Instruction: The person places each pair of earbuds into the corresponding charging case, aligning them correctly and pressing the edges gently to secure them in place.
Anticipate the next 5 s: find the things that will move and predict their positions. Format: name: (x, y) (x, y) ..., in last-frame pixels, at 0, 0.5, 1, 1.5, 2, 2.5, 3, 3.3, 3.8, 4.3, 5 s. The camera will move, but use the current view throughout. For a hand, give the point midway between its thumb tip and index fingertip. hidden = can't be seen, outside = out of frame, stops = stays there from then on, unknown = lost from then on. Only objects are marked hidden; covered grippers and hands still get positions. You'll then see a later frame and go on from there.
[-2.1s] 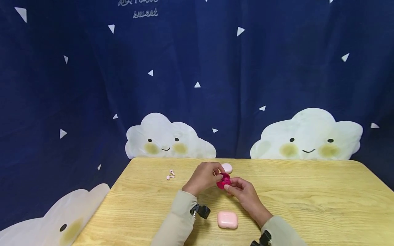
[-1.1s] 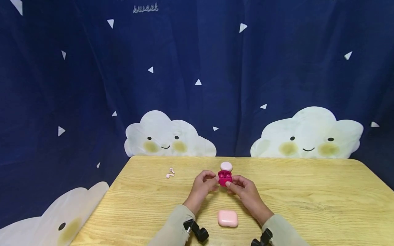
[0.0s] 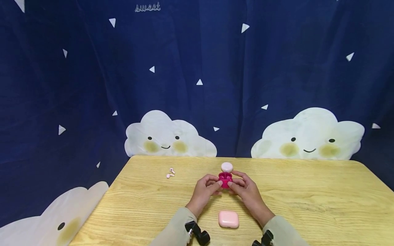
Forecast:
round magenta earbud case: (225, 180) (225, 181) (225, 182) (225, 182) (225, 184) (225, 186) (225, 188) stops
right hand: (232, 177) (231, 177) (230, 178) (229, 179) (229, 181) (229, 184) (229, 185) stops

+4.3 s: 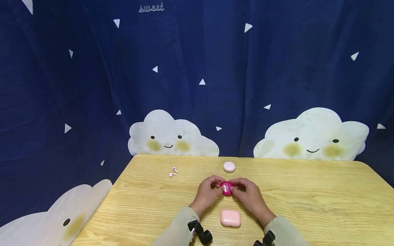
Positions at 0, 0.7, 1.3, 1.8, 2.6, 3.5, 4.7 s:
left hand: (225, 185) (226, 185) (224, 181) (220, 168) (220, 161) stops
right hand: (232, 185) (233, 187) (235, 182) (243, 167) (242, 162) (243, 161) (235, 165)

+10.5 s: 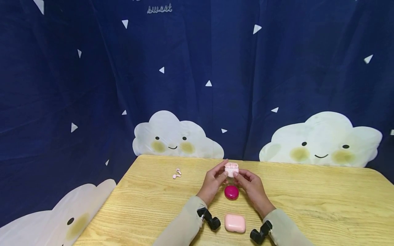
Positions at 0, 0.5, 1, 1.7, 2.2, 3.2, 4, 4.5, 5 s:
left hand: (229, 166) (230, 166) (228, 165) (210, 155) (188, 157) (176, 177) stops

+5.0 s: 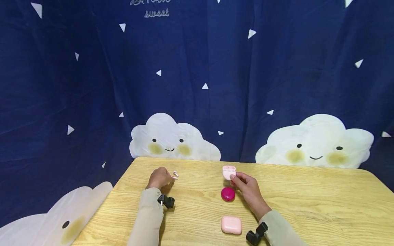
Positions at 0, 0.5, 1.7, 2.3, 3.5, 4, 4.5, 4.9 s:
pale pink earbud: (174, 178) (175, 170) (219, 164) (225, 168) stops
left hand: (173, 180) (176, 171) (219, 163) (225, 167) (225, 168) (225, 168) (221, 166) (213, 163)

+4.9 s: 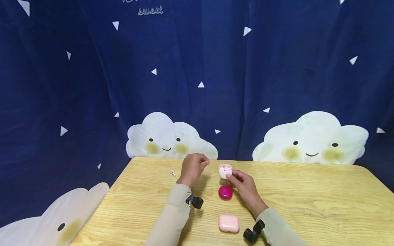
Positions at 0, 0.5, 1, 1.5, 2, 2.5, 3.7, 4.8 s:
pale pink earbud: (173, 173) (173, 173) (173, 173) (173, 173) (173, 173) (172, 172) (195, 159) (224, 165)
left hand: (210, 161) (194, 160) (180, 162) (174, 168) (175, 171) (175, 173) (198, 161) (226, 163)

